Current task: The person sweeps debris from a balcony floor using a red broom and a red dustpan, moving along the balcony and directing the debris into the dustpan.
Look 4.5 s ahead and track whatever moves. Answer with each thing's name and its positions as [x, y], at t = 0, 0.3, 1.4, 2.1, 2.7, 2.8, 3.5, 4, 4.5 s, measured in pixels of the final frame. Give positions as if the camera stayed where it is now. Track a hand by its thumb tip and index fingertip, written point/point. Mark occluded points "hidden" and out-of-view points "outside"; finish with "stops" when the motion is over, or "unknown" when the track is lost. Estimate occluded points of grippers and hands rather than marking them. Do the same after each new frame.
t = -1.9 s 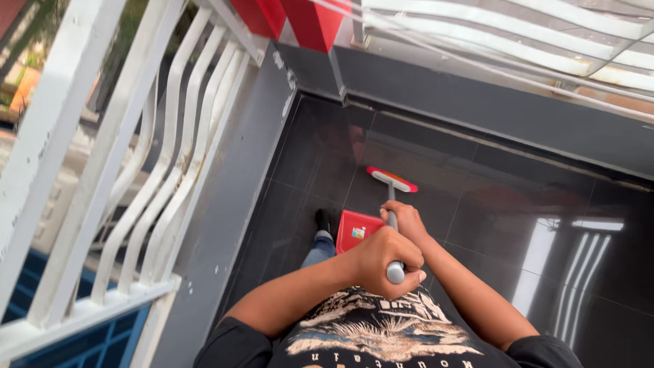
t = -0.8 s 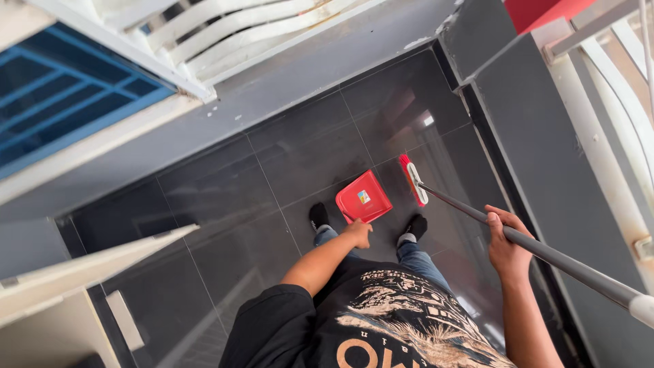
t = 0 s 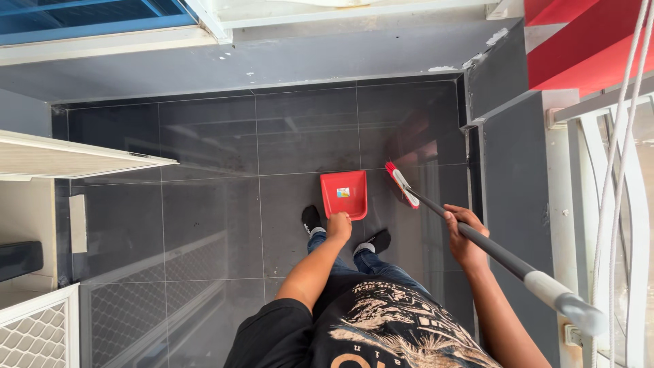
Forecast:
red broom with grey handle: [429, 203] [420, 206] [370, 166] [250, 141] [316, 135] [317, 129] [318, 126] [286, 102] [334, 102]
red dustpan: [344, 194] [365, 195] [358, 176] stops
left hand: [348, 214]/[349, 215] [371, 219]/[367, 216] [413, 187]/[415, 155] [313, 144]/[305, 150] [361, 147]/[357, 151] [361, 147]/[360, 149] [368, 139]/[358, 140] [336, 131]/[327, 129] [377, 128]/[364, 130]
right hand: [447, 213]/[449, 217] [435, 217]/[437, 221] [402, 184]/[405, 184] [338, 140]/[344, 148] [387, 158]/[399, 159] [402, 152]/[410, 149] [380, 140]/[394, 143] [360, 136]/[366, 136] [384, 137]/[398, 136]

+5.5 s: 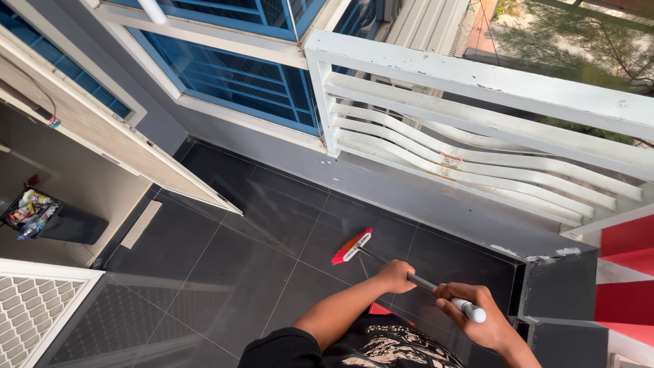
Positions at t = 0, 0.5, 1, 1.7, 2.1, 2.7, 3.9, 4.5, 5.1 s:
red broom with grey handle: [378, 259] [346, 234] [370, 260] [393, 258] [379, 247] [404, 265] [408, 267] [426, 288] [438, 311]
left hand: [416, 282]/[408, 279] [382, 271]/[377, 252] [408, 275]/[403, 270] [431, 287]/[417, 283] [408, 278]/[404, 275] [436, 304]/[427, 300] [439, 311]/[430, 303] [453, 331]/[445, 322] [458, 349]/[451, 341]
right hand: [438, 302]/[443, 305] [397, 287]/[398, 287] [432, 300]/[433, 298] [452, 321]/[449, 316] [432, 303]/[433, 303] [461, 331]/[463, 330] [458, 334]/[465, 342] [479, 361]/outside [482, 360]/outside

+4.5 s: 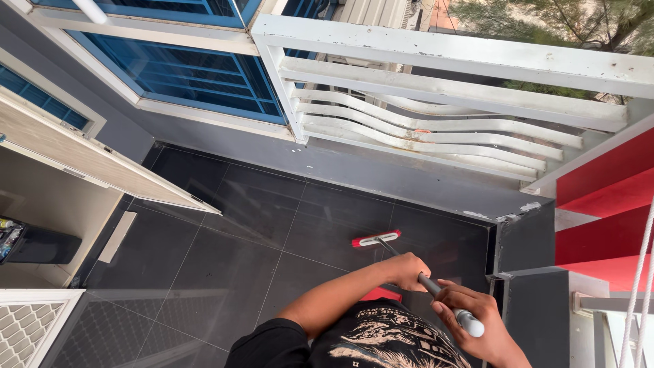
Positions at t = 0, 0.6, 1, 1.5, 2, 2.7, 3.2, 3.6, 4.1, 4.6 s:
red broom with grey handle: [391, 250] [405, 271] [410, 253] [450, 305] [416, 264] [432, 257] [453, 292] [461, 292] [438, 290] [429, 272]
left hand: [424, 289]/[416, 282] [430, 305]/[424, 299] [431, 295]/[422, 289] [434, 322]/[427, 314] [429, 304]/[425, 297] [450, 302]/[438, 290] [463, 312]/[467, 300] [458, 284]/[452, 290] [432, 297]/[418, 299] [417, 279]/[413, 282]
right hand: [433, 303]/[441, 311] [437, 303]/[450, 312] [438, 301]/[450, 314] [450, 294]/[461, 321] [440, 292]/[450, 313] [463, 307]/[475, 269] [435, 287]/[436, 276] [452, 284]/[458, 280] [429, 288]/[428, 281] [427, 271]/[423, 267]

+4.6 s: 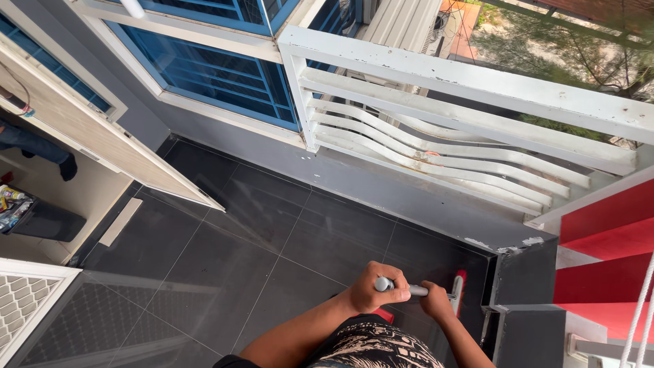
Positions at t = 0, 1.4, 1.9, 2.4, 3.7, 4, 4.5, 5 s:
red broom with grey handle: [421, 291] [412, 282] [432, 286] [404, 276] [388, 303] [365, 334] [391, 317] [410, 306]
red dustpan: [383, 315] [383, 315] [383, 315] [383, 315] [383, 315] [383, 315] [355, 367] [364, 361]
left hand: [407, 296]/[403, 298] [414, 319]/[398, 317] [420, 313]/[405, 312] [417, 313]/[400, 316] [388, 341]/[374, 356] outside [370, 363]/[353, 341] [376, 364]/[360, 349]
right hand: [419, 292]/[416, 287] [391, 299]/[393, 287] [428, 285]/[426, 279] [391, 294]/[391, 284] [379, 309]/[377, 305] [359, 325]/[356, 324] [399, 316]/[401, 314] [428, 300]/[429, 296]

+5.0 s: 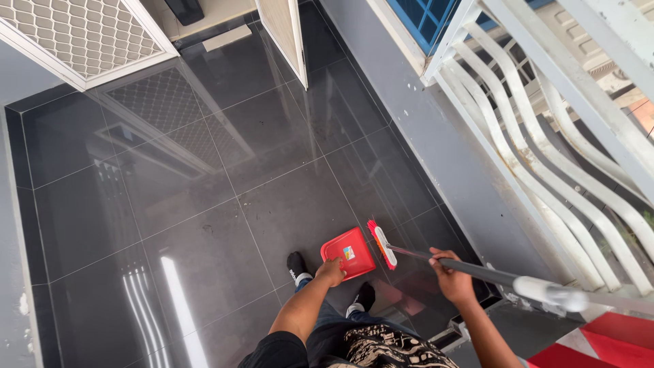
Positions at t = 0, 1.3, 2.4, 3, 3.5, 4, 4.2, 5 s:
red broom with grey handle: [412, 254] [348, 213] [360, 118] [368, 99] [376, 109] [328, 74] [276, 48] [215, 92]
red dustpan: [348, 255] [289, 233] [290, 166] [322, 152] [327, 154] [314, 140] stops
left hand: [347, 273]/[342, 256] [277, 241]/[277, 241] [293, 167]/[288, 170] [333, 148]/[328, 152] [349, 150]/[336, 150] [343, 94]/[333, 75] [316, 79]/[312, 74] [255, 102]/[250, 100]
right hand: [431, 260]/[434, 259] [386, 206]/[387, 205] [375, 118]/[377, 115] [380, 102]/[381, 99] [384, 108]/[384, 105] [332, 68]/[331, 66] [286, 28]/[282, 19] [269, 35]/[272, 41]

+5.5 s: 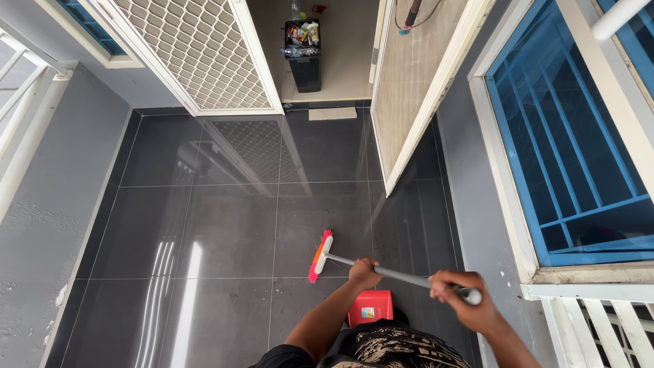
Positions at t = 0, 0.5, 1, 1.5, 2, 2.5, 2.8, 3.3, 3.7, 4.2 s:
red broom with grey handle: [343, 260] [315, 236] [345, 253] [322, 230] [356, 262] [331, 236] [369, 262] [348, 227] [366, 248] [366, 231]
left hand: [384, 274]/[377, 270] [356, 265]/[351, 250] [389, 275]/[379, 271] [363, 265]/[356, 252] [400, 285]/[393, 279] [373, 268]/[368, 257] [411, 288]/[402, 282] [380, 259]/[377, 252] [401, 279]/[394, 272] [395, 263]/[393, 258]
right hand: [433, 289]/[434, 296] [381, 285]/[380, 283] [415, 312]/[419, 308] [372, 297]/[379, 297] [424, 325]/[430, 322] [384, 295]/[387, 294] [425, 312]/[428, 311] [395, 299]/[400, 295] [411, 306]/[415, 305] [405, 310]/[413, 310]

